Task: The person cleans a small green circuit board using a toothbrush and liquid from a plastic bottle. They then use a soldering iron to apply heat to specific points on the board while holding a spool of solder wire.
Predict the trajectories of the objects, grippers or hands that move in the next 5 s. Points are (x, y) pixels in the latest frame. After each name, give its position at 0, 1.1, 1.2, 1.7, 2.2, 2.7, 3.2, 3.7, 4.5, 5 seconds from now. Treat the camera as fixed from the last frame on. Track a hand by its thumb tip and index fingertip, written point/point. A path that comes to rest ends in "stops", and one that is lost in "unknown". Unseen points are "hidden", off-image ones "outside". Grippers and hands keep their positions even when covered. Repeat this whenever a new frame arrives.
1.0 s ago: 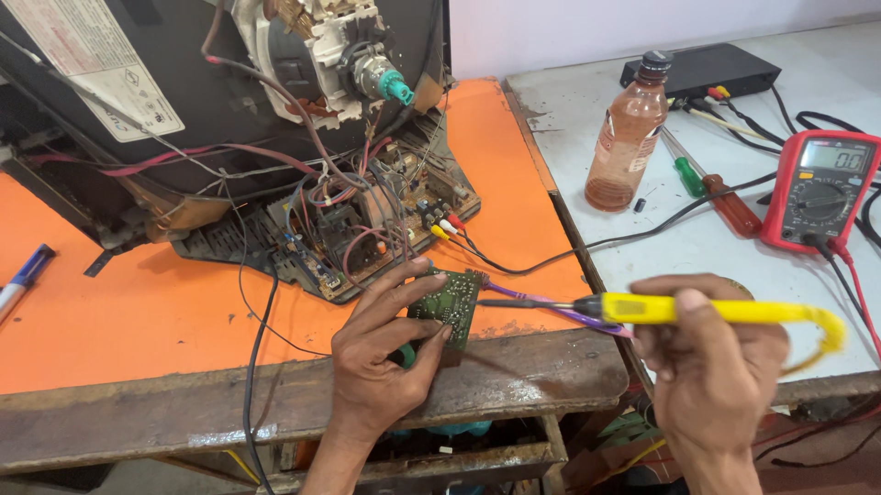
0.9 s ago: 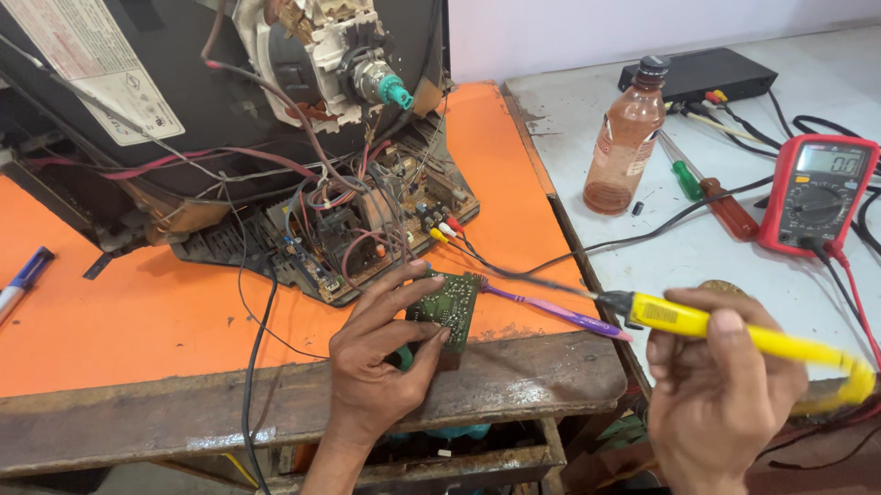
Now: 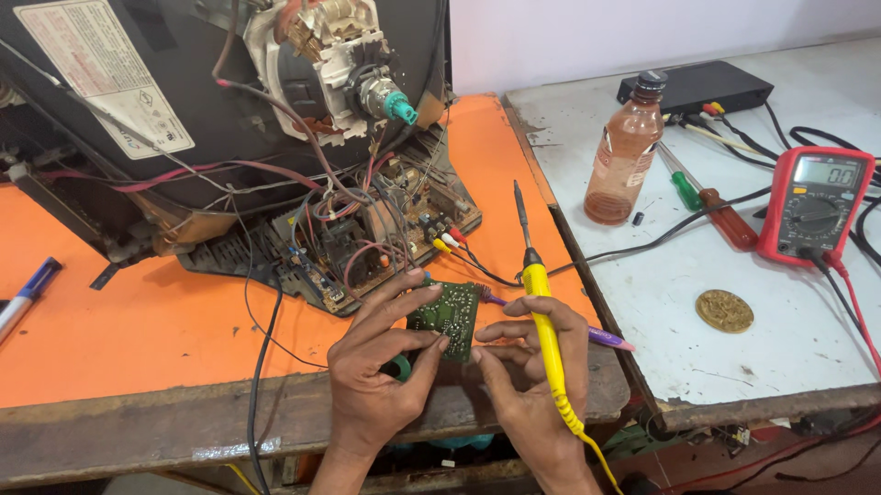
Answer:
small green circuit board: (446, 318) (446, 318) (447, 319) (453, 322) (451, 335) (455, 342) (456, 342) (452, 344) (471, 312) (470, 303)
yellow soldering iron: (540, 296) (537, 297) (536, 295) (564, 298) (556, 335) (561, 347) (580, 336) (581, 332) (577, 300) (570, 298)
green solder wire spool: (396, 368) (394, 369) (394, 370) (407, 388) (396, 383) (398, 384) (393, 382) (381, 377) (409, 386) (411, 375)
left hand: (443, 342)/(439, 344) (441, 342)/(436, 343) (442, 344)/(435, 344) (444, 349)/(441, 356) (443, 353)/(432, 361) (446, 357)/(429, 365) (443, 352)/(426, 365) (430, 350)/(411, 360) (451, 360)/(440, 367) (460, 349)/(449, 353)
right hand: (477, 357)/(529, 299) (471, 361)/(524, 298) (470, 361)/(524, 297) (482, 353)/(548, 314) (498, 357)/(534, 362) (497, 361)/(543, 378) (498, 358)/(562, 361) (498, 363)/(565, 358) (509, 348)/(575, 298) (506, 337)/(564, 289)

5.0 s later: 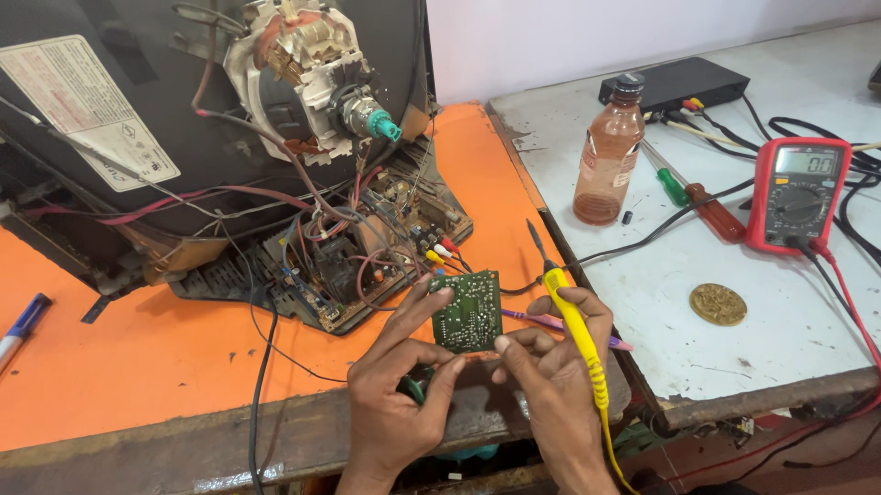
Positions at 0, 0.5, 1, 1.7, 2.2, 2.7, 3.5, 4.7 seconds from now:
yellow soldering iron: (566, 301) (582, 317) (665, 419) (558, 328) (535, 318) (571, 318) (646, 423) (583, 459)
left hand: (459, 359)/(448, 364) (457, 351)/(452, 351) (456, 349)/(451, 350) (460, 359)/(456, 354) (462, 364)/(456, 361) (454, 358)/(454, 355) (443, 350)/(440, 355) (438, 351)/(435, 360)
right hand: (504, 344)/(559, 292) (575, 352)/(584, 326) (750, 445)/(677, 402) (484, 375)/(524, 359) (474, 358)/(502, 349) (497, 360)/(536, 350) (692, 421)/(643, 401) (587, 484)/(596, 457)

